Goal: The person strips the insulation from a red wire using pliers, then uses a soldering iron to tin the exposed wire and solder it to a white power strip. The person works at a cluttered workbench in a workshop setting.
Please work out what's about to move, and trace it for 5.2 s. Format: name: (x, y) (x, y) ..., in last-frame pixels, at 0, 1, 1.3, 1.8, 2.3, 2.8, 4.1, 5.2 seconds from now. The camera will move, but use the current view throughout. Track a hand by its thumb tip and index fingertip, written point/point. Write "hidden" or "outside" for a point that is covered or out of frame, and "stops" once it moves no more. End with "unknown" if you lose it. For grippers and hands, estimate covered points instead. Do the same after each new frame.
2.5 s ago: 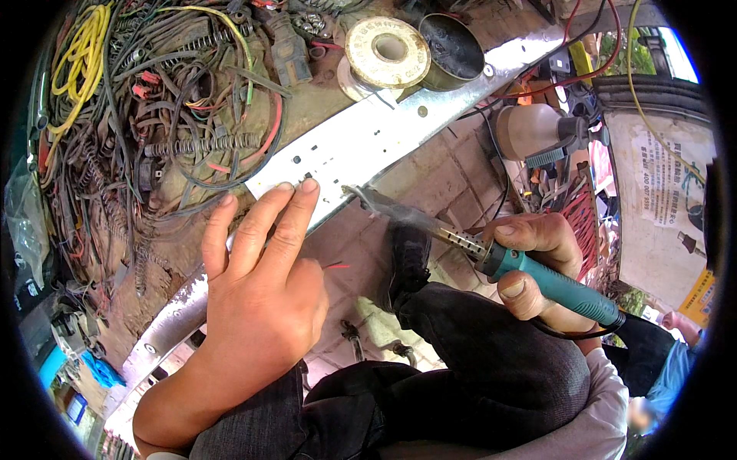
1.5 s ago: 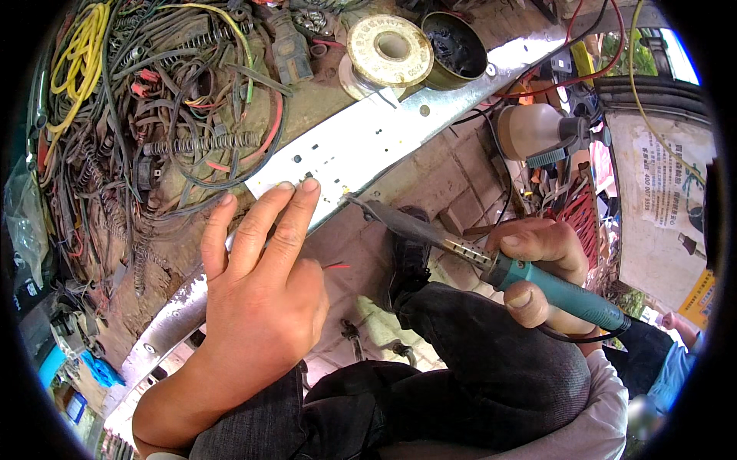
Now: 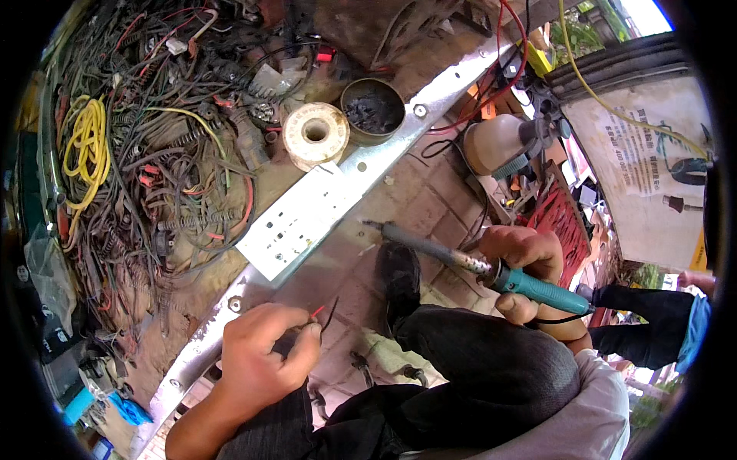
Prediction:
soldering iron with teal handle: (493, 274) (458, 211) (483, 220) (509, 205) (508, 205) (511, 215) (534, 63) (550, 82)
right hand: (494, 300)/(513, 261) (446, 220)/(467, 201) (470, 236)/(497, 211) (532, 188)/(515, 201) (530, 187)/(513, 202) (524, 237)/(525, 205) (531, 68)/(535, 60) (557, 88)/(555, 84)

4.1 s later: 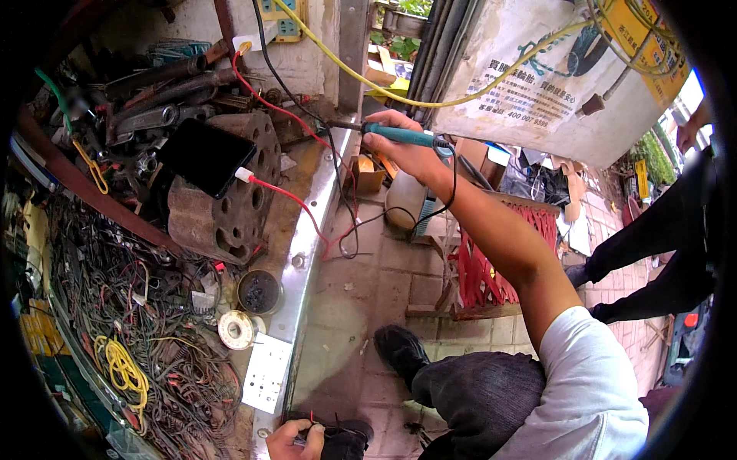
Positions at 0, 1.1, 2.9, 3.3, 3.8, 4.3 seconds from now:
soldering iron with teal handle: (368, 130) (390, 135) (306, 273) (327, 268) (355, 338) (370, 349)
black cable with red and black wire ends: hidden hidden (304, 412) (304, 416) (306, 406) (303, 396)
left hand: (319, 427)/(312, 426) (321, 427)/(314, 424) (306, 418)/(309, 416) (308, 423)/(303, 425) (309, 411)/(316, 411) (309, 401)/(314, 391)
right hand: (368, 139)/(369, 124) (397, 136)/(397, 129) (300, 267)/(315, 254) (322, 263)/(329, 248) (355, 345)/(363, 311) (377, 359)/(376, 328)

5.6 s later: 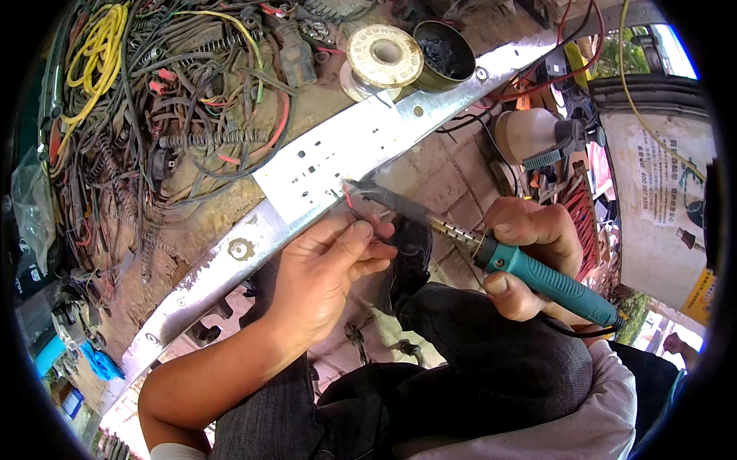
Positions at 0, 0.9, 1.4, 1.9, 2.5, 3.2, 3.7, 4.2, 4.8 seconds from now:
soldering iron with teal handle: (485, 252) (476, 257) (475, 260) (472, 264) (475, 266) (473, 267) (475, 261) stops
right hand: (485, 291)/(504, 231) (471, 291)/(496, 240) (469, 294)/(491, 245) (465, 294)/(490, 249) (467, 294)/(491, 252) (465, 292)/(492, 250) (470, 296)/(494, 244) (477, 294)/(496, 242) (477, 294)/(497, 241)

